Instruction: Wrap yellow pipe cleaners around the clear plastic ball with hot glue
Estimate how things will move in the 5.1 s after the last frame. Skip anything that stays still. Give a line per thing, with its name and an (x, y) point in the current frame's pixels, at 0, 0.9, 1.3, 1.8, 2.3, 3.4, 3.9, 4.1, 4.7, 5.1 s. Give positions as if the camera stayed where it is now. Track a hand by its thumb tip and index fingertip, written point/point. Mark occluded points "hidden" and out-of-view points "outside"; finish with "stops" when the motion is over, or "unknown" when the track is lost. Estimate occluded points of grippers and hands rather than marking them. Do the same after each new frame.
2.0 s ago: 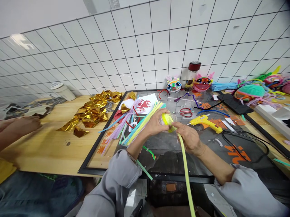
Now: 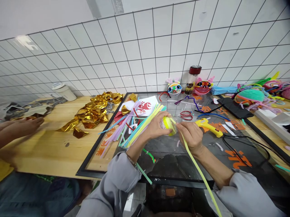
long yellow pipe cleaner: (197, 167) (191, 170) (189, 170) (196, 170) (200, 167) (204, 172) (208, 173) stops

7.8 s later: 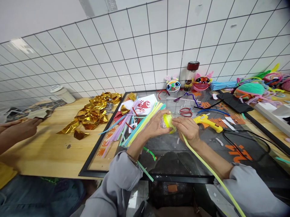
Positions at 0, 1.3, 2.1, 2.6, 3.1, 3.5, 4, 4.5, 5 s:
left hand: (171, 129)/(170, 115) (171, 130)/(171, 115) (171, 130)/(169, 116) (171, 130)/(170, 116) (171, 130)/(171, 116) (171, 130)/(172, 116) (173, 132)/(173, 118) (172, 134)/(172, 117) (171, 137)/(173, 118)

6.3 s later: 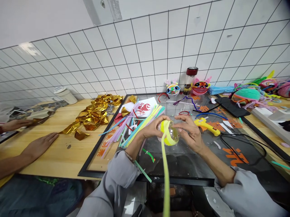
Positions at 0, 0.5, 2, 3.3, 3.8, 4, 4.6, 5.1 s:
long yellow pipe cleaner: (166, 171) (153, 170) (119, 155) (121, 163) (127, 166) (129, 167) (135, 171) (135, 170)
yellow hot glue gun: (205, 124) (205, 124) (198, 111) (191, 115) (190, 115) stops
left hand: (167, 139)/(169, 123) (168, 143)/(170, 125) (163, 131)/(164, 117) (168, 135)/(169, 121) unknown
right hand: (179, 129)/(172, 128) (177, 130)/(169, 129) (197, 116)/(202, 113) (190, 119)/(195, 116) (191, 119)/(195, 118) (190, 119)/(195, 118) (192, 120)/(195, 119) (192, 121)/(195, 121)

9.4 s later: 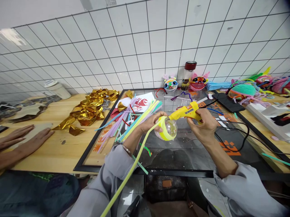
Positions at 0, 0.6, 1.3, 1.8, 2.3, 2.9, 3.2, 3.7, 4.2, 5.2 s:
clear plastic ball with yellow wrapping: (166, 128) (166, 128) (166, 129) (166, 128) (167, 129) (165, 127) (164, 125) (160, 123) (162, 124) (161, 126)
long yellow pipe cleaner: (134, 166) (134, 165) (135, 163) (134, 164) (136, 165) (141, 165) (154, 165) (162, 162) (218, 148) (219, 137)
yellow hot glue gun: (187, 112) (187, 111) (188, 110) (187, 111) (188, 111) (196, 110) (195, 118) (198, 120) stops
right hand: (190, 116)/(193, 116) (190, 115)/(192, 115) (191, 115)/(193, 114) (189, 115)/(192, 115) (190, 115)/(193, 115) (194, 114)/(198, 112) (194, 121)/(199, 120) (164, 128)/(162, 118) (172, 123)/(167, 121) (170, 125)/(166, 126)

